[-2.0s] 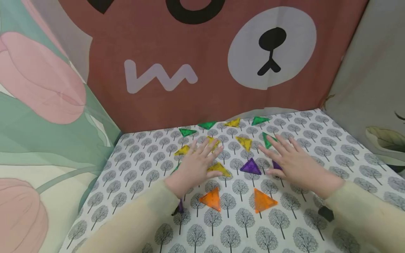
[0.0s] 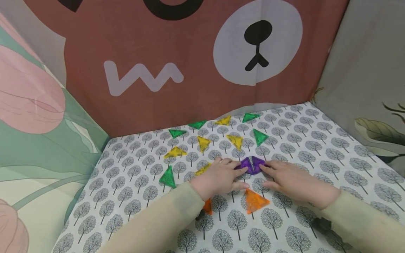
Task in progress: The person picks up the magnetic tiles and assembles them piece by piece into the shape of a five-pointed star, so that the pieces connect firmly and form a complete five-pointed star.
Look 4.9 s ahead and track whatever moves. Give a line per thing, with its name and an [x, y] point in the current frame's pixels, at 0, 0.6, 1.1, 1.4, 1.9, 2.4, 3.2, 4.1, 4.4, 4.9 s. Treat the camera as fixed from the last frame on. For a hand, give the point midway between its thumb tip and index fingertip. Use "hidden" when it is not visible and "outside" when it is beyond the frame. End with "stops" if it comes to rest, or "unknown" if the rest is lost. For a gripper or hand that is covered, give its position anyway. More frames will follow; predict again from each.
orange triangle tile: [254, 202] [254, 202] [255, 199] [263, 190] [266, 179] [265, 173] stops
orange triangle tile: [208, 207] [208, 207] [208, 207] [208, 207] [208, 207] [208, 207] [208, 207] [219, 202] [236, 199] [246, 188]
right hand: [262, 175] [260, 182] [262, 212] [268, 203] [269, 192] [267, 186] [269, 184] stops

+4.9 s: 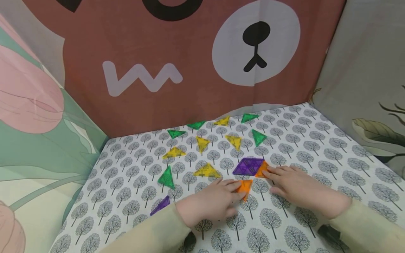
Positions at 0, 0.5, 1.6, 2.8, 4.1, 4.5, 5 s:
purple triangle tile: [162, 204] [162, 204] [165, 208] [223, 213] [274, 189] [271, 185] [266, 184]

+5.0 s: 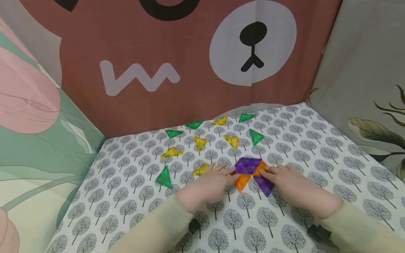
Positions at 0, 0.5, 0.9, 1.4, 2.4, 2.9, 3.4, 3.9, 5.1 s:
green triangle tile: [164, 178] [164, 178] [164, 178] [164, 177] [174, 178] [182, 179] [187, 179] [191, 178] [191, 179]
left hand: [233, 182] [232, 187] [218, 172] [158, 177] [171, 185] [178, 186] [183, 187] [187, 186] [176, 160]
right hand: [272, 179] [268, 175] [253, 154] [221, 165] [211, 175] [211, 175] [207, 179] [206, 180] [204, 160]

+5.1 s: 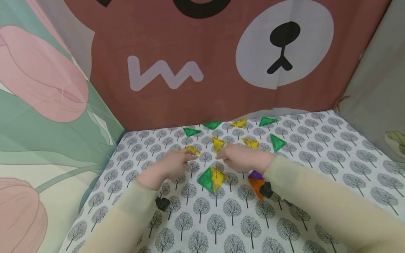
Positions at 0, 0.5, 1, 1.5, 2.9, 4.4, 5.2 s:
yellow triangle tile: [193, 150] [191, 151] [194, 151] [194, 150] [199, 152] [202, 151] [211, 153]
yellow triangle tile: [218, 144] [217, 144] [217, 144] [217, 144] [211, 150] [209, 150] [214, 149]
left hand: [194, 160] [187, 149] [189, 151] [190, 151] [198, 151] [198, 151] [215, 143]
right hand: [222, 163] [224, 146] [224, 148] [224, 150] [219, 154] [217, 153] [284, 142]

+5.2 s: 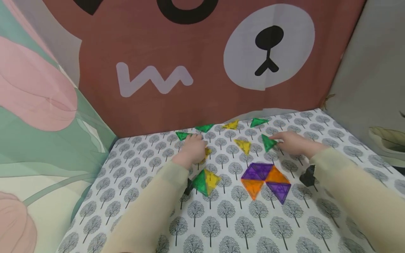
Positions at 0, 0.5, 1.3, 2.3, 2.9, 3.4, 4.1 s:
green triangle tile: [268, 143] [268, 143] [267, 143] [258, 145] [253, 146] stops
left hand: [207, 146] [244, 146] [240, 148] [237, 151] [240, 146] [242, 147] [240, 144]
right hand: [274, 141] [276, 146] [275, 147] [266, 149] [261, 149] stops

